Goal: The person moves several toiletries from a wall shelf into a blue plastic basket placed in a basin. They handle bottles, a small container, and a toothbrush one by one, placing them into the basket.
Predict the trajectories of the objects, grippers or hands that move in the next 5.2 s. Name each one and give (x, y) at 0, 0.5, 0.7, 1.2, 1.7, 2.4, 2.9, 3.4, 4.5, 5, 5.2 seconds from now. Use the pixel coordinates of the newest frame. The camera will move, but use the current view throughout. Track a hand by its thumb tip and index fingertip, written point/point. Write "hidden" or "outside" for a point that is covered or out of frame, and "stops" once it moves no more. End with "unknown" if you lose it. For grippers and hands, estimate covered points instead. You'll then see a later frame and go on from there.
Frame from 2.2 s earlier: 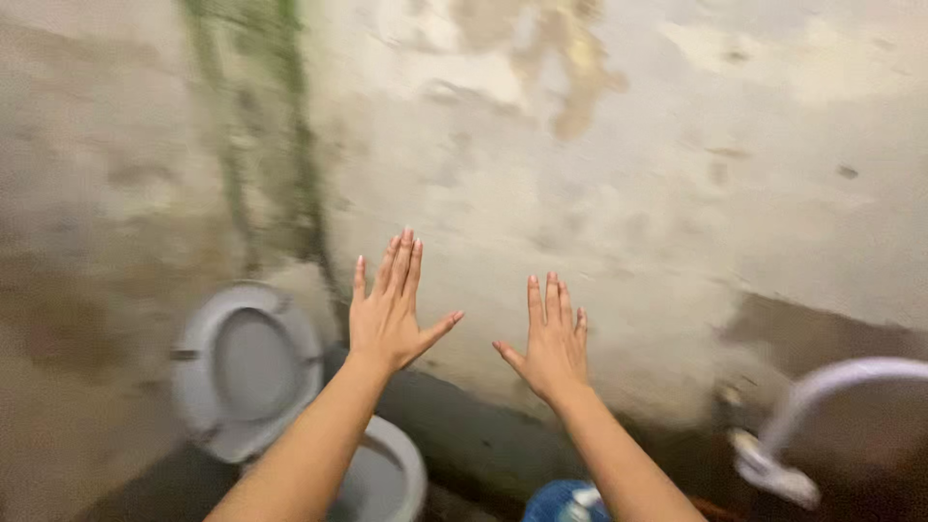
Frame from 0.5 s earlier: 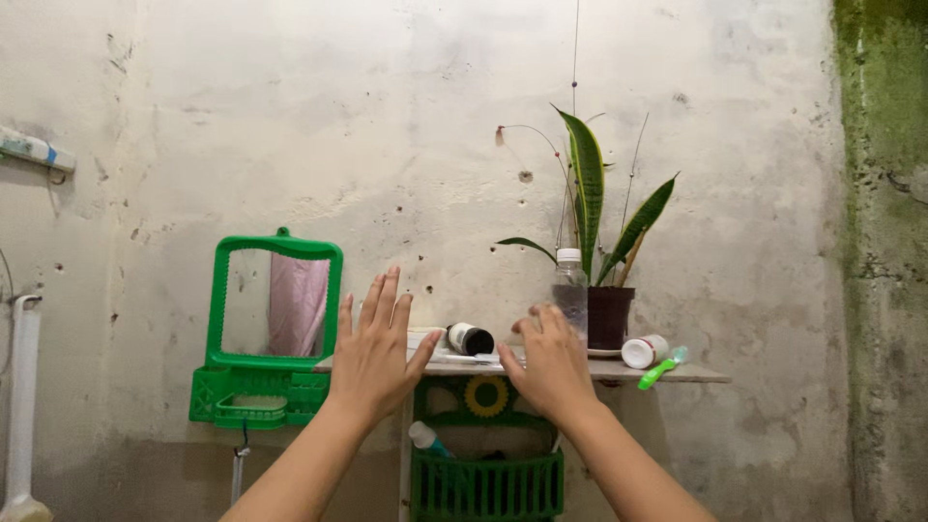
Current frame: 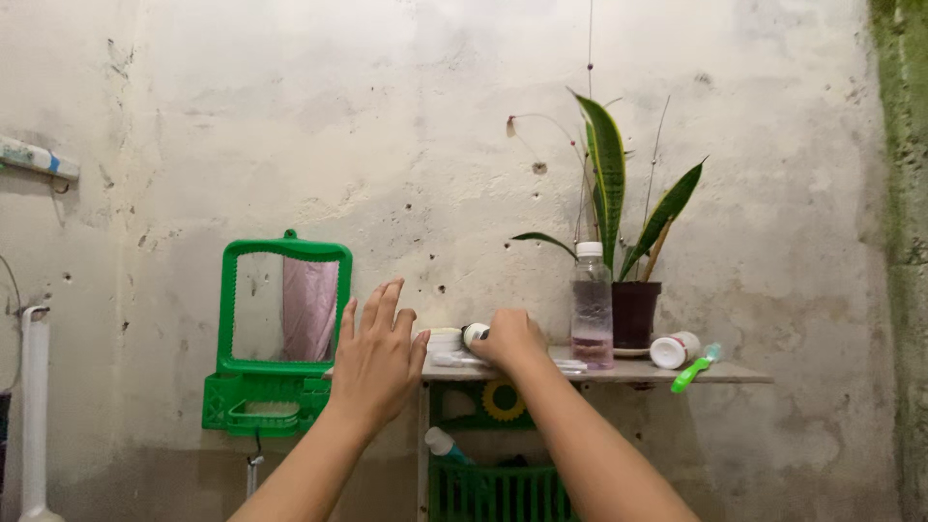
black pump bottle with white label: (477, 338) (508, 271) (576, 266) outside hidden hidden hidden hidden hidden hidden hidden
left hand: (426, 335)/(408, 321) (455, 331)/(442, 295) (531, 311)/(514, 273) outside/(864, 299) unknown
right hand: (474, 344)/(497, 339) (515, 293)/(535, 271) (593, 303)/(619, 277) outside unknown

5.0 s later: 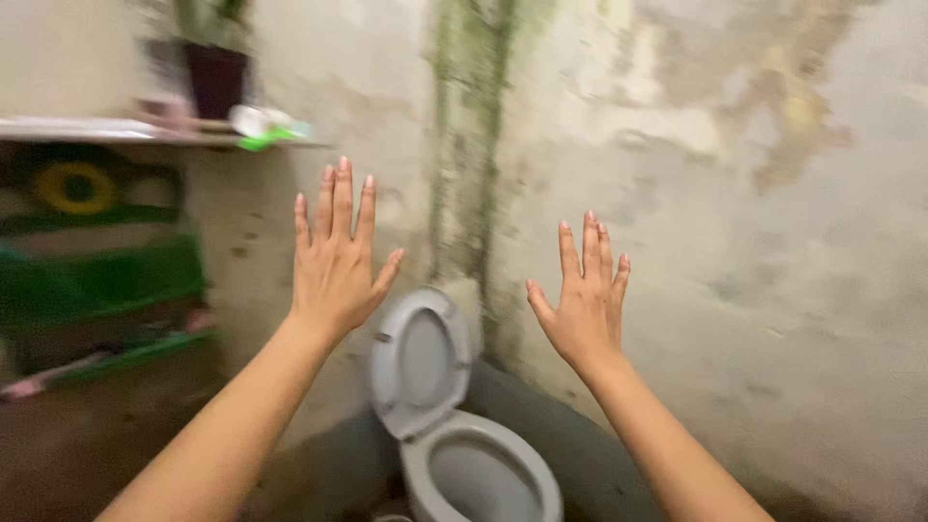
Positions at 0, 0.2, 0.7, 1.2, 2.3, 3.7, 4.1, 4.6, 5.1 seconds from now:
clear bottle of pink liquid: (164, 84) (164, 84) (164, 84) (164, 84) (137, 39) outside outside outside outside
left hand: (400, 253)/(366, 179) (229, 205)/(170, 104) outside outside outside outside/(641, 517) outside outside outside
right hand: (530, 286)/(566, 224) (407, 252)/(437, 178) (161, 200)/(176, 109) (168, 139)/(184, 69) (124, 73)/(170, 25) outside outside outside outside

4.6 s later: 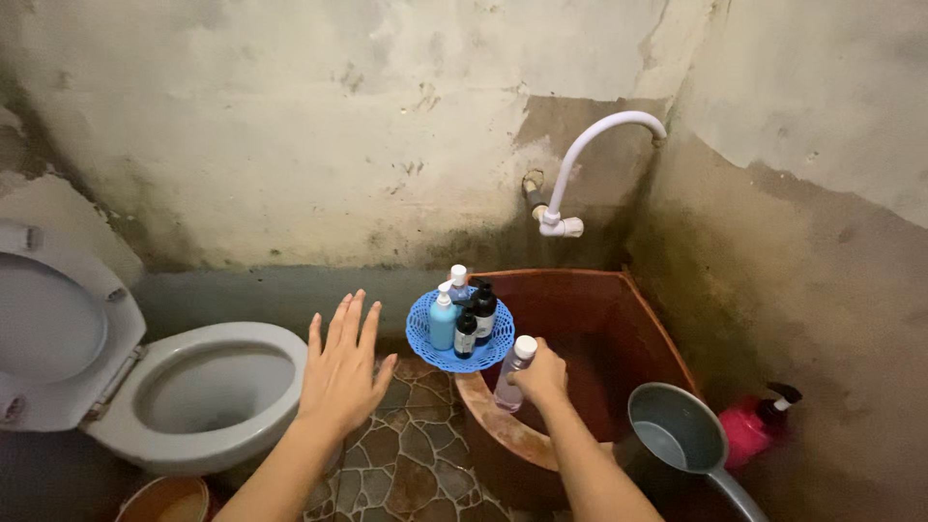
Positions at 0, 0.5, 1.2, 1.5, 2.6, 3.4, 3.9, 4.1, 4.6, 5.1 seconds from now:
clear bottle of pink liquid: (515, 374) (500, 381) (484, 386) stops
left hand: (392, 358)/(372, 303) (410, 348)/(391, 303) (412, 355)/(391, 310) (401, 364)/(377, 312) unknown
right hand: (508, 379)/(528, 350) (500, 378)/(513, 354) (481, 390)/(498, 359) (497, 397)/(526, 341) unknown

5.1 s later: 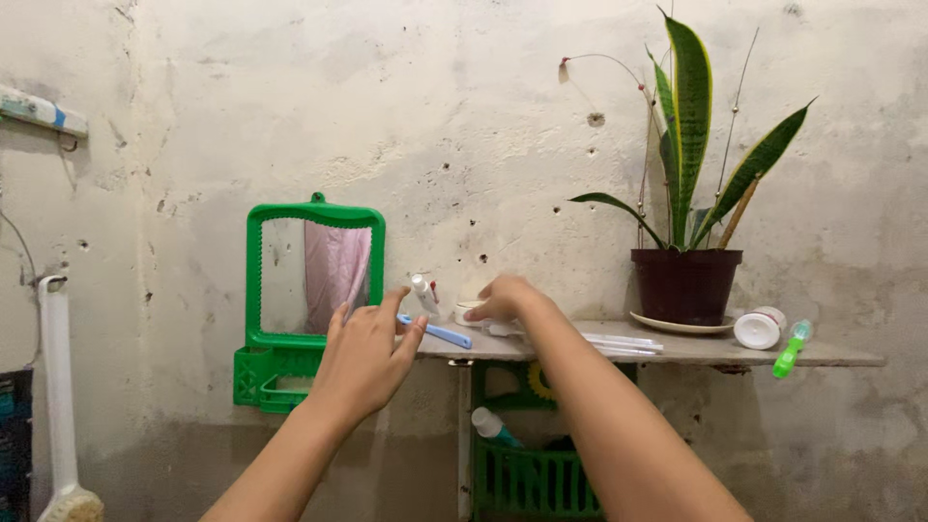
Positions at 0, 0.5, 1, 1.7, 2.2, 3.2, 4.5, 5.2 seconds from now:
round white jar with yellowish lid: (476, 312) (491, 272) (687, 293) hidden hidden hidden hidden hidden
left hand: (422, 319)/(405, 289) (430, 313)/(417, 273) (652, 324)/(629, 266) unknown
right hand: (466, 324)/(484, 297) (485, 293)/(504, 266) (663, 324)/(714, 249) unknown

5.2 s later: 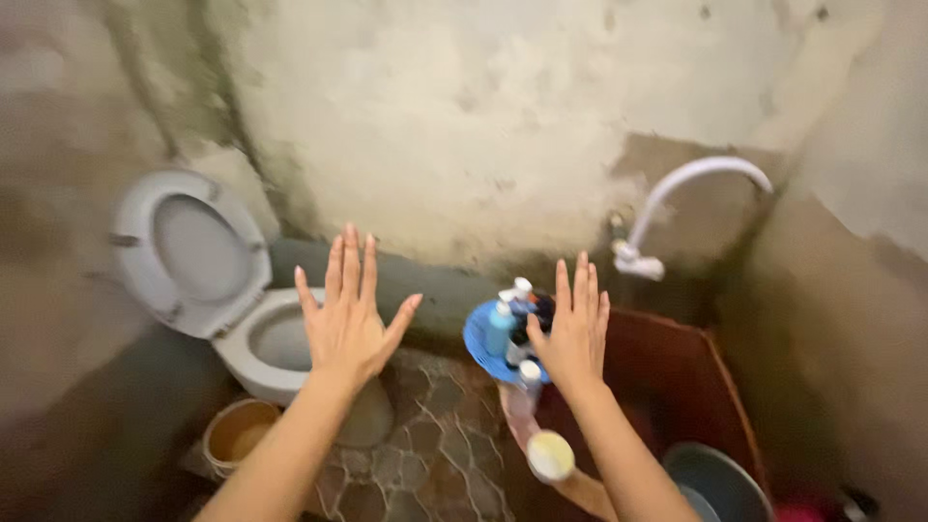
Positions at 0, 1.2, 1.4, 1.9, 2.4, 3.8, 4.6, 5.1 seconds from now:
clear plastic cup holding a toothpaste tube: hidden hidden hidden hidden hidden outside (594, 402) (566, 450)

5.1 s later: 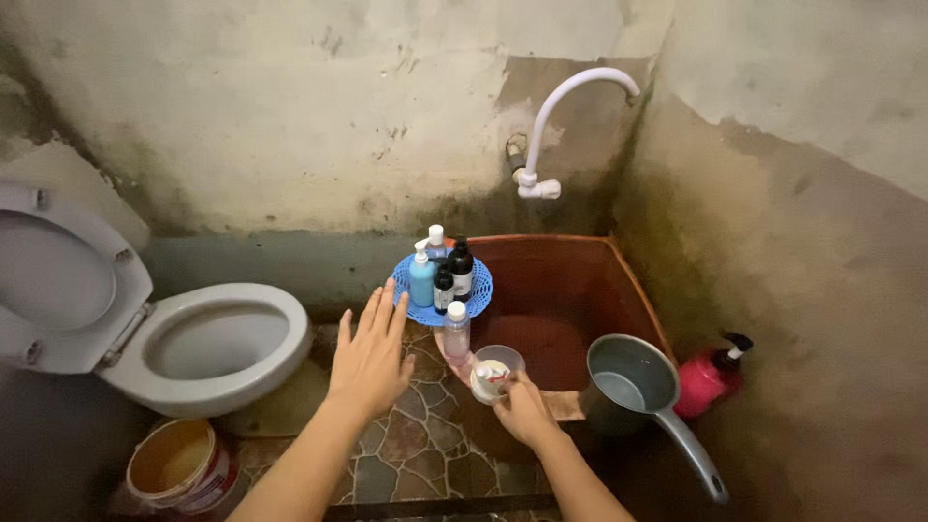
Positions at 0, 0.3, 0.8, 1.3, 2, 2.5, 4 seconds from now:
left hand: (409, 362)/(399, 295) (390, 372)/(376, 306) (380, 373)/(365, 305) (142, 274)/(49, 181) unknown
right hand: (497, 405)/(502, 393) (492, 406)/(493, 397) (497, 386)/(516, 361) (373, 237)/(391, 163) unknown

